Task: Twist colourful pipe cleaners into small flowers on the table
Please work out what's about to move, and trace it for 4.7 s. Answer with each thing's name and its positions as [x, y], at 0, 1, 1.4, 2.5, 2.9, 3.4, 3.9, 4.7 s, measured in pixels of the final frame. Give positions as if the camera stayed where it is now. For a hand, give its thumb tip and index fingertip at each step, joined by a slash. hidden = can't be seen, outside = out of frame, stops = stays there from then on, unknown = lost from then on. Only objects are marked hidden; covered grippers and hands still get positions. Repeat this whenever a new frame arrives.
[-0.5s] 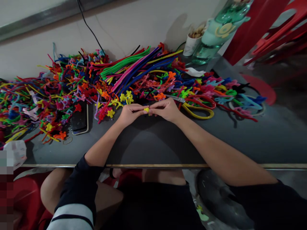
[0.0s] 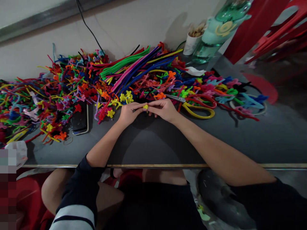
left hand: [145, 109]/[148, 105] [143, 107]/[143, 108] [143, 107]/[143, 109] [142, 105]/[143, 107] [145, 107]/[143, 109] [143, 107]/[144, 109] [145, 105]/[145, 109] [144, 105]/[145, 106]
right hand: [145, 110]/[143, 109] [147, 107]/[143, 104] [146, 107]/[142, 105] [146, 107]/[144, 103] [146, 106]/[143, 105] [146, 106]/[145, 106] [146, 106]/[145, 105] [144, 103]/[147, 105]

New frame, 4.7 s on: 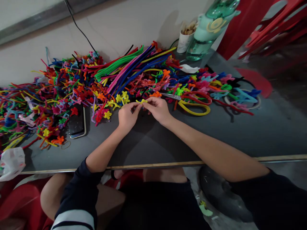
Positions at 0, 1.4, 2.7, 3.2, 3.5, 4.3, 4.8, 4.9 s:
yellow pipe cleaner flower: [142, 102] [141, 109] [141, 104] stops
right hand: [140, 103]/[144, 105] [138, 110]/[142, 113] [141, 106]/[142, 108] [141, 105]/[144, 105] [141, 105]/[140, 102] [142, 106]/[143, 107] [140, 106]/[142, 107] [141, 105]/[141, 105]

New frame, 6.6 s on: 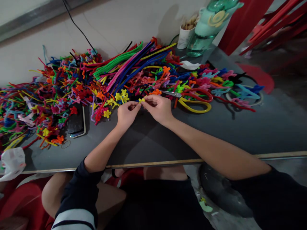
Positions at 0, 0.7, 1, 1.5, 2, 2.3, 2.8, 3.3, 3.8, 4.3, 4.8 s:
yellow pipe cleaner flower: [141, 100] [141, 100] [142, 100] [142, 100] [141, 102] [140, 100] [142, 103] [142, 102] [142, 102] [144, 109] [144, 106]
left hand: [140, 104]/[140, 106] [137, 102]/[138, 105] [137, 101]/[139, 105] [139, 99]/[140, 104] [143, 107]/[141, 99] [140, 104]/[139, 98] [140, 104]/[140, 103] [139, 103]/[140, 100] [139, 104]/[141, 101] [139, 106]/[141, 99] [140, 105]/[141, 106]
right hand: [141, 102]/[142, 101] [140, 102]/[143, 102] [138, 103]/[143, 103] [141, 99]/[143, 101] [141, 99]/[142, 102] [141, 105]/[140, 99] [141, 107]/[140, 106] [139, 109]/[139, 105] [141, 108]/[140, 104] [143, 105]/[141, 103] [142, 101]/[140, 102]

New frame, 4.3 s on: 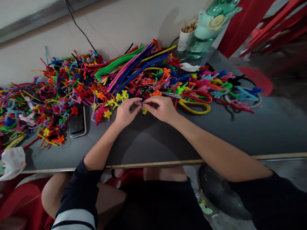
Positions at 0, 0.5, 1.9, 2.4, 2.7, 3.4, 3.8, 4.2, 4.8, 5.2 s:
yellow pipe cleaner flower: [144, 110] [145, 107] [142, 106] [143, 106] [142, 107] [140, 105] [140, 105] [141, 105] [141, 98] [140, 98]
left hand: [140, 107]/[142, 99] [141, 106]/[141, 107] [139, 104]/[140, 106] [140, 105]/[141, 109] [140, 104]/[140, 108] [138, 104]/[139, 104] [137, 106]/[139, 105] [139, 103]/[141, 105] [132, 98]/[137, 100] [132, 99]/[138, 99]
right hand: [143, 105]/[141, 103] [143, 102]/[140, 103] [141, 105]/[141, 105] [140, 105]/[141, 106] [141, 104]/[140, 105] [140, 104]/[141, 106] [139, 106]/[141, 108] [140, 103]/[141, 105] [144, 96]/[145, 103] [142, 98]/[143, 102]

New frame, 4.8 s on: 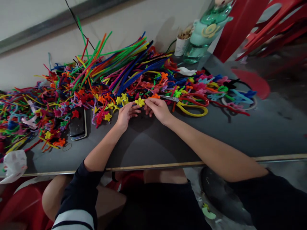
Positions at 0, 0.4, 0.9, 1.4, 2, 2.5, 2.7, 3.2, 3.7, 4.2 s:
yellow pipe cleaner flower: [140, 102] [140, 102] [140, 102] [140, 102] [140, 102] [138, 98] [137, 98] [136, 96] [136, 97] [137, 100]
left hand: [131, 101]/[136, 103] [132, 102]/[137, 103] [133, 103]/[138, 103] [133, 102]/[139, 104] [132, 102]/[138, 103] [125, 101]/[134, 100] [124, 101]/[134, 99] [123, 100]/[133, 97] [123, 101]/[134, 96] [125, 100]/[137, 98]

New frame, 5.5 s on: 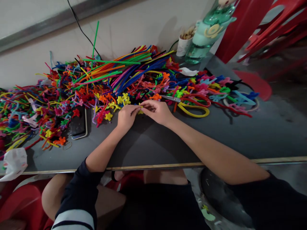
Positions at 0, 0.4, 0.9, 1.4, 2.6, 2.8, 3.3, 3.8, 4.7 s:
yellow pipe cleaner flower: [141, 110] [140, 108] [140, 108] [140, 108] [130, 96] [135, 96] [145, 102] [147, 105] [147, 110]
bunch of long multicoloured pipe cleaners: [118, 66] [118, 66] [118, 66] [118, 66] [118, 66] [118, 66] [118, 66] [118, 66] [80, 35]
left hand: [140, 108]/[142, 108] [139, 108]/[139, 109] [138, 106]/[138, 112] [140, 104]/[139, 112] [127, 98]/[129, 93] [136, 101]/[134, 94] [143, 111]/[145, 100] [117, 82]/[107, 68] [80, 55]/[68, 52]
right hand: [141, 109]/[139, 107] [140, 110]/[141, 110] [142, 108]/[142, 109] [141, 109]/[142, 110] [154, 92]/[150, 99] [153, 93]/[150, 100] [151, 94]/[149, 101] [148, 99]/[145, 105] [142, 112]/[143, 113]

